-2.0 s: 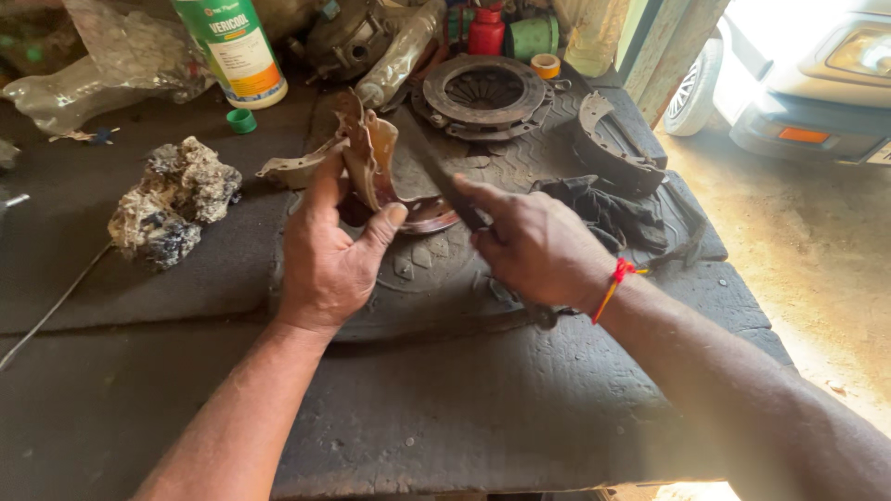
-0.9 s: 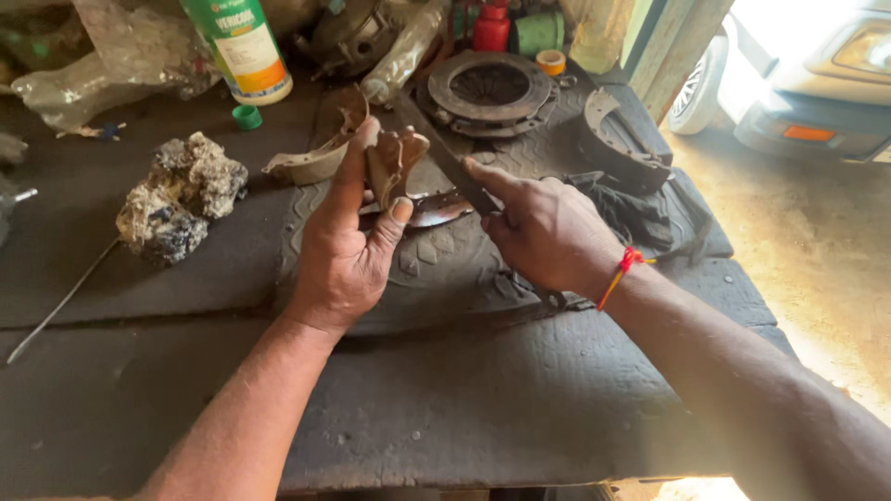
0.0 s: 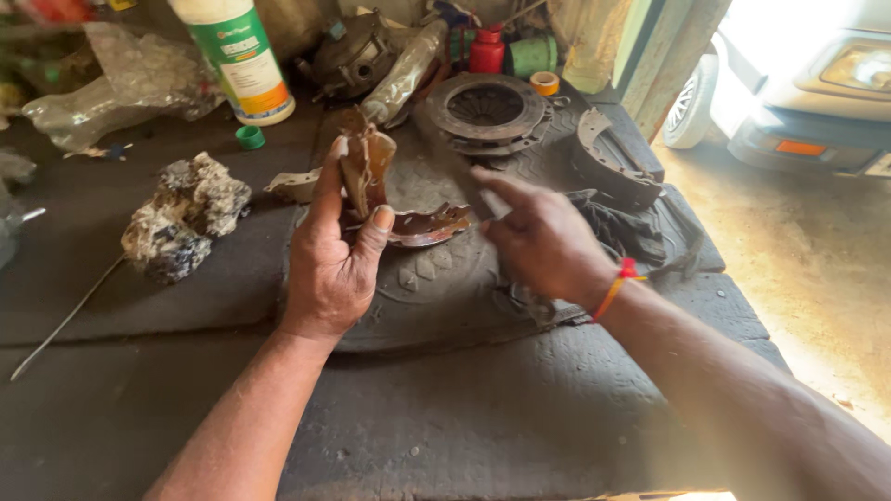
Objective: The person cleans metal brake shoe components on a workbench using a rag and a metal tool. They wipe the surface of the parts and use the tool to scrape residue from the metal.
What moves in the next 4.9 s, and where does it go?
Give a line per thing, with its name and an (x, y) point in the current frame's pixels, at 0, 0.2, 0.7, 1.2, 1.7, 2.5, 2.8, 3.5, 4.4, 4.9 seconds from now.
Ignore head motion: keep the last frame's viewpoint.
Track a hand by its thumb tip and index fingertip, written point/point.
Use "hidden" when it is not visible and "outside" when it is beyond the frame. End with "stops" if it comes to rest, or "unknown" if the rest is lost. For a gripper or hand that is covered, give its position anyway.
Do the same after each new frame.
rusty brown brake shoe: (370, 189) (373, 189) (378, 199) (369, 199) (359, 195) (357, 228) (368, 234) (398, 212) (408, 207) (404, 207)
flat metal hacksaw blade: (480, 206) (482, 220) (500, 220) (495, 221) (495, 219) (498, 223) (511, 150) (591, 150) (609, 174) (605, 171)
left hand: (389, 208)/(340, 136) (391, 209)/(340, 136) (391, 215)/(342, 142) (386, 210)/(335, 144) (372, 210)/(326, 143) (329, 201)/(341, 182) (343, 206)/(349, 185) (380, 179)/(386, 160) (391, 172)/(396, 157) (387, 173)/(392, 156)
right hand: (491, 232)/(480, 178) (492, 239)/(476, 182) (504, 239)/(487, 192) (504, 237)/(481, 191) (505, 238)/(488, 187) (504, 236)/(498, 194) (511, 185)/(506, 161) (504, 223)/(492, 213) (450, 235)/(449, 222) (452, 234)/(448, 227)

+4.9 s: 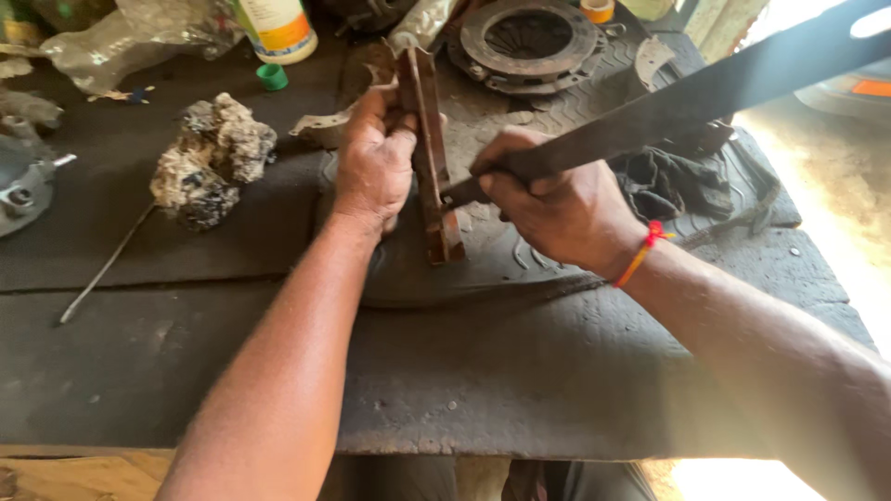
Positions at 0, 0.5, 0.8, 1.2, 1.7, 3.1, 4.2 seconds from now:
rusty brown brake shoe: (430, 156) (429, 155) (416, 144) (427, 147) (412, 138) (407, 165) (412, 157)
flat metal hacksaw blade: (668, 106) (652, 103) (665, 123) (636, 116) (654, 143) (623, 103) (660, 155)
left hand: (412, 118)/(417, 97) (414, 116)/(417, 98) (397, 99)/(398, 77) (404, 92)/(405, 67) (379, 76)/(382, 57) (368, 68)/(351, 66) (399, 68)/(397, 76)
right hand: (484, 182)/(480, 175) (490, 185)/(484, 179) (487, 188)/(483, 183) (481, 211)/(471, 204) (474, 190)/(470, 170) (504, 192)/(496, 183) (479, 189)/(468, 166)

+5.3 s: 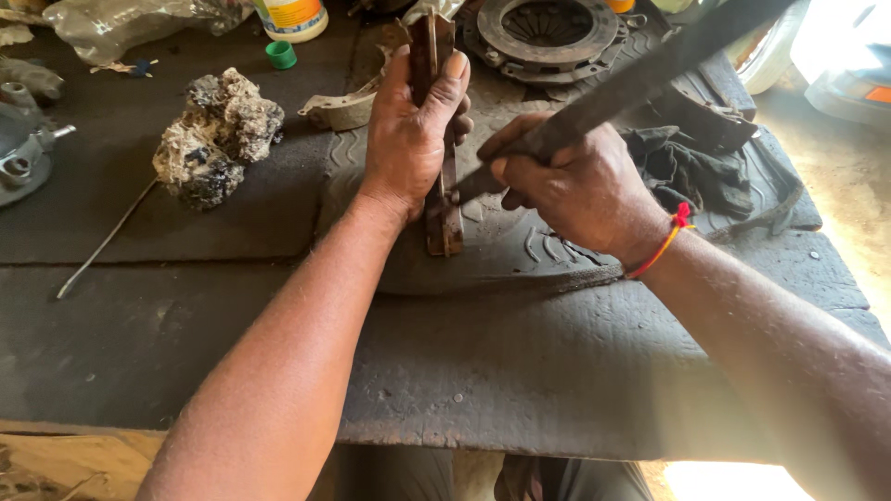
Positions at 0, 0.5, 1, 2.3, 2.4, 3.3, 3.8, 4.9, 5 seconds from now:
rusty brown brake shoe: (445, 156) (447, 154) (446, 152) (436, 143) (437, 147) (447, 144) (431, 140) (421, 143) (419, 139)
flat metal hacksaw blade: (626, 89) (615, 85) (612, 91) (679, 36) (604, 108) (437, 139) stops
black rag: (682, 170) (682, 170) (682, 170) (682, 170) (674, 165) (605, 125) (450, 139) (452, 201) (448, 200)
left hand: (460, 65)/(454, 68) (456, 62)/(452, 69) (452, 63)/(448, 73) (431, 55)/(436, 69) (427, 60)/(435, 70) (426, 53)/(440, 62) (402, 53)/(426, 66) (351, 54)/(363, 57) (354, 53)/(364, 59)
right hand: (502, 166)/(489, 156) (497, 176)/(489, 175) (502, 181)/(489, 183) (600, 85)/(610, 137) (551, 133)/(583, 172) (591, 110)/(579, 92) (466, 193)/(441, 157) (441, 257)/(453, 204) (432, 264)/(447, 196)

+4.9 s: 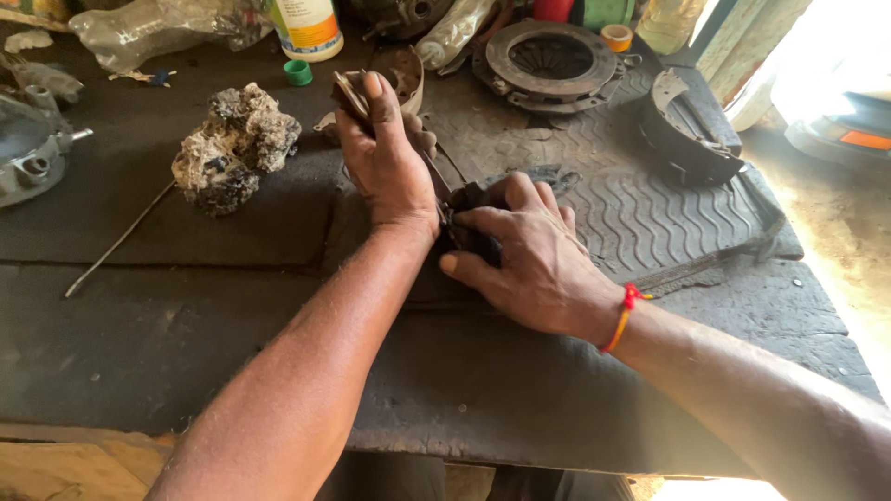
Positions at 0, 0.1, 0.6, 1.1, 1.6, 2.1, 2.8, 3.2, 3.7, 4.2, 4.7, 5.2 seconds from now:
rusty brown brake shoe: (429, 164) (427, 161) (416, 150) (423, 168) (426, 171) (439, 181) (441, 184) (461, 206) (445, 203) (454, 202) (285, 132) (317, 150)
flat metal hacksaw blade: (454, 167) (454, 167) (454, 167) (454, 167) (454, 167) (454, 167) (454, 167) (454, 167) (454, 167) (454, 167) (454, 167) (497, 197)
black rag: (473, 220) (471, 219) (477, 217) (496, 228) (499, 236) (511, 204) (551, 181) (589, 188) (643, 139) (621, 144) (761, 119) (759, 187)
left hand: (370, 82)/(377, 84) (372, 82)/(377, 85) (375, 78)/(379, 89) (360, 81)/(372, 104) (375, 76)/(390, 97) (430, 82)/(396, 91) (422, 123)/(452, 139) (457, 149)/(474, 171) (442, 149)/(465, 172) (465, 158)/(481, 179) (256, 66)/(294, 77) (292, 88)/(324, 97)
right hand: (448, 272)/(458, 222) (439, 278)/(452, 215) (432, 303)/(445, 205) (438, 322)/(445, 221) (451, 322)/(448, 236) (443, 310)/(446, 202) (508, 240)/(464, 176) (533, 248)/(478, 179) (519, 214)/(487, 142) (621, 116)/(594, 100) (684, 187)/(721, 137) (526, 241)/(557, 225)

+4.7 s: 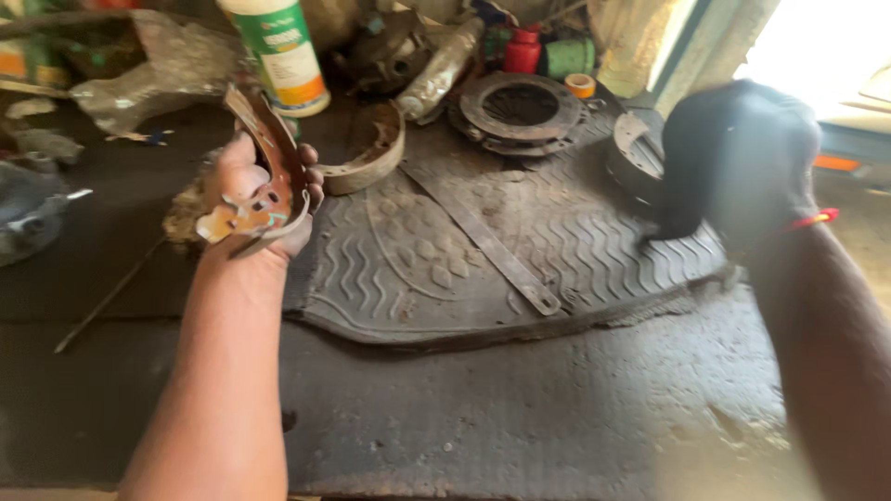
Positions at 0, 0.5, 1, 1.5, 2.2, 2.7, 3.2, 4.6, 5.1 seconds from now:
rusty brown brake shoe: (283, 181) (313, 194) (264, 179) (285, 188) (310, 198) (315, 189) (313, 197) (326, 202) (362, 199)
flat metal hacksaw blade: (477, 234) (478, 234) (533, 221) (309, 340) stops
black rag: (696, 160) (672, 230) (672, 230) (672, 230) (451, 148) (347, 203) (427, 297) (506, 200) (551, 190)
left hand: (255, 124)/(290, 132) (289, 140)/(319, 147) (236, 107)/(277, 105) (267, 123)/(301, 127) (299, 149)/(324, 149) (288, 140)/(320, 149) (297, 142)/(324, 149) (312, 152)/(339, 158) (353, 153)/(388, 163)
right hand: (657, 214)/(687, 167) (510, 271)/(540, 255) (539, 234)/(530, 199) (406, 308)/(404, 285) (506, 141)/(508, 123) (389, 214)/(389, 196) (519, 330)/(470, 314) (548, 207)/(531, 199) (600, 208)/(561, 205)

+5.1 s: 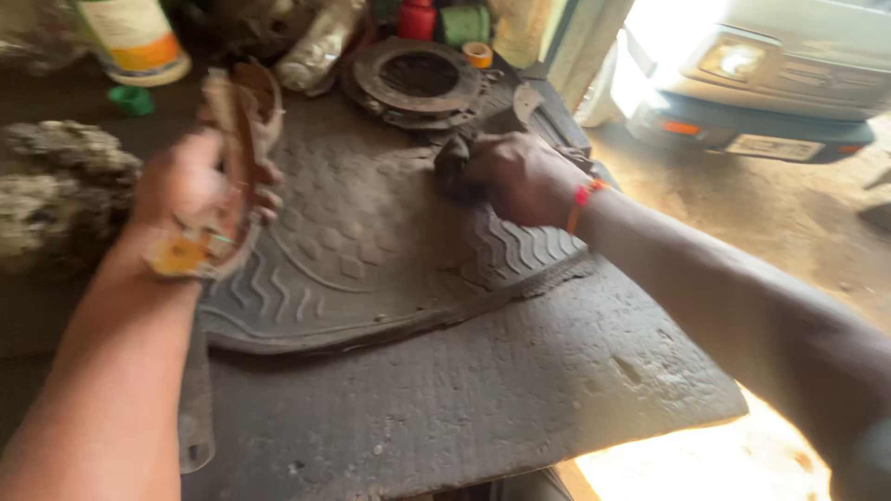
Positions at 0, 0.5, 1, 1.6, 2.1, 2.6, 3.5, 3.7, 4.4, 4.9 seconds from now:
rusty brown brake shoe: (234, 181) (297, 199) (296, 202) (296, 205) (299, 213) (283, 206) (274, 195) (262, 184) (218, 177) (231, 172)
black rag: (457, 167) (397, 208) (345, 288) (506, 164) (661, 219) (360, 274) (368, 151) (331, 146) (523, 223) (513, 228)
left hand: (216, 124)/(264, 137) (286, 141)/(316, 151) (302, 147)/(324, 153) (289, 140)/(318, 152) (295, 146)/(321, 157) (285, 137)/(315, 150) (253, 124)/(292, 134) (239, 114)/(282, 126) (192, 106)/(233, 114) (212, 116)/(245, 118)
right hand: (499, 186)/(462, 184) (435, 218)/(384, 208) (410, 304)/(350, 313) (545, 200)/(477, 178) (705, 225)/(689, 238) (407, 308)/(358, 298) (401, 186)/(365, 164) (342, 160)/(339, 141) (544, 251)/(501, 232) (542, 243)/(506, 224)

